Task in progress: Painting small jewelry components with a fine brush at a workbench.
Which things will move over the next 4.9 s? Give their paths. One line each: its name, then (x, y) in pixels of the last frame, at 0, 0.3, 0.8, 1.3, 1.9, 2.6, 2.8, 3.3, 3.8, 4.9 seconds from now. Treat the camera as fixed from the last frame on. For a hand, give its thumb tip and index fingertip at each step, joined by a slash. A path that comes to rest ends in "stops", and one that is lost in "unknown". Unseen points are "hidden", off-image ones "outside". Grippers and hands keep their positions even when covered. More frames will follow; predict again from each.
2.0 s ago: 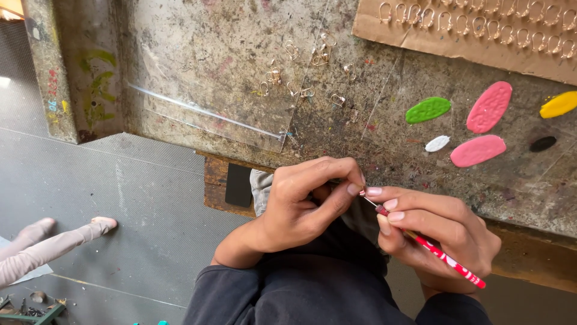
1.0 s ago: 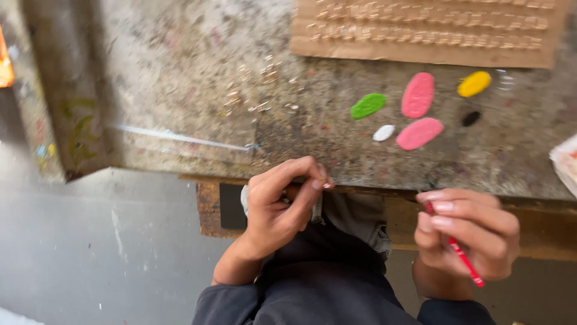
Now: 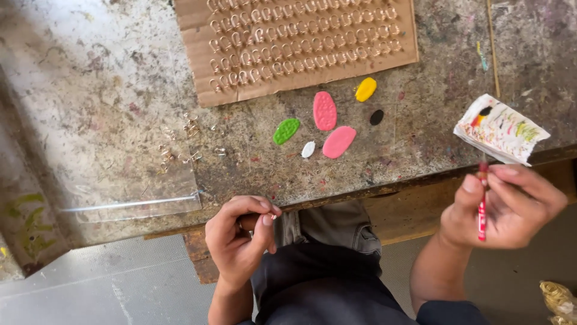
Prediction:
red fine paintbrush: (482, 199) (441, 176) (424, 109) (421, 108) (422, 111) (324, 225) stops
left hand: (267, 212)/(264, 213) (268, 209)/(267, 215) (272, 207)/(268, 215) (271, 208)/(268, 213) (268, 205)/(264, 210) (265, 206)/(261, 201) stops
right hand: (478, 177)/(491, 180) (412, 153)/(424, 153) (386, 95)/(398, 100) (382, 94)/(395, 99) (382, 97)/(396, 101) (289, 213)/(296, 215) (289, 215)/(295, 217) (289, 216)/(296, 217) stops

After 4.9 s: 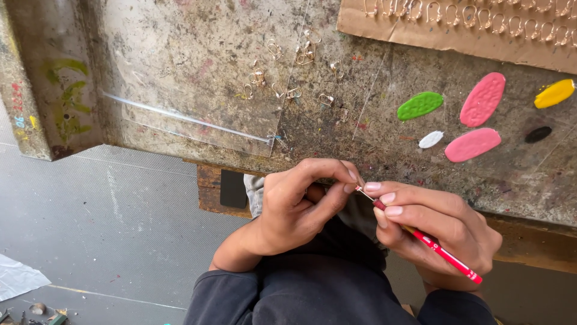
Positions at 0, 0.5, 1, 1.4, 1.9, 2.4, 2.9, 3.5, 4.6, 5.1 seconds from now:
red fine paintbrush: (424, 237) (424, 238) (425, 238) (432, 241) outside outside (526, 236) (430, 241) stops
right hand: (378, 213)/(394, 215) (378, 214)/(393, 215) (379, 215)/(394, 216) (385, 218)/(402, 218) outside outside (474, 206)/(479, 202) (384, 209)/(394, 214) stops

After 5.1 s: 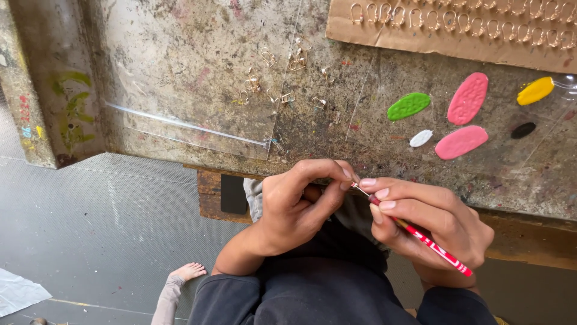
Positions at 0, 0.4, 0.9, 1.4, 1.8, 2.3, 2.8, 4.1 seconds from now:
red fine paintbrush: (417, 233) (418, 232) (418, 233) (418, 233) (418, 233) (418, 233) (417, 233) (431, 249)
right hand: (375, 206)/(386, 209) (376, 206)/(385, 208) (376, 207)/(385, 208) (375, 208)/(385, 209) (375, 209)/(386, 208) (374, 210)/(385, 209) (375, 209)/(386, 209) (392, 224)/(402, 220)

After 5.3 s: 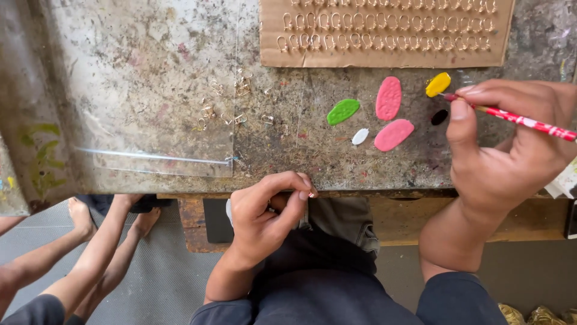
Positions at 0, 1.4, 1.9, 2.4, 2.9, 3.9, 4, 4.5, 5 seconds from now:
red fine paintbrush: (508, 116) (376, 203) (375, 203) (376, 204) (375, 204) (409, 228) (440, 239) (491, 220) (473, 215)
small gold jewelry clip: (312, 194) (309, 192) (309, 192) (309, 193) (309, 193) (311, 193) (311, 196) (378, 91) outside
left hand: (303, 189)/(304, 189) (302, 188)/(304, 187) (301, 188)/(305, 187) (302, 189)/(305, 186) (302, 189)/(305, 186) (304, 189)/(307, 188) (306, 192)/(308, 192) (319, 149)/(334, 140) outside
right hand: (461, 90)/(471, 96) (332, 188)/(344, 195) (330, 190)/(342, 195) (331, 190)/(343, 195) (331, 192)/(342, 196) (364, 215)/(378, 213) (396, 224)/(413, 217) (459, 197)/(472, 198) (442, 192)/(458, 194)

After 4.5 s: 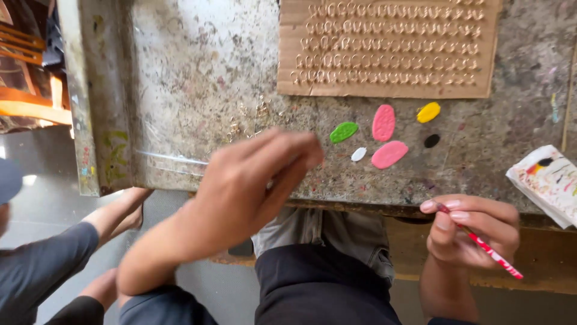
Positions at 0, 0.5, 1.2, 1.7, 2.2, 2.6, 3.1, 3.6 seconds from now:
red fine paintbrush: (477, 240) (463, 236) (467, 239) (467, 240) (465, 239) (467, 240) (536, 243) (517, 229)
small gold jewelry clip: (364, 120) outside outside outside (438, 1) (438, 1) hidden hidden
small gold jewelry clip: (280, 138) (280, 138) (280, 138) (280, 138) (280, 138) (280, 138) (293, 169) (306, 204)
left hand: (307, 159)/(319, 153) outside outside outside outside (268, 146)/(271, 127) (269, 154)/(276, 150) (303, 207)/(305, 207)
right hand: (446, 216)/(462, 219) (434, 212)/(449, 215) (435, 217)/(449, 219) (437, 218)/(450, 219) (435, 214)/(451, 218) (442, 211)/(456, 213) (527, 212)/(532, 219) (525, 204)/(518, 222)

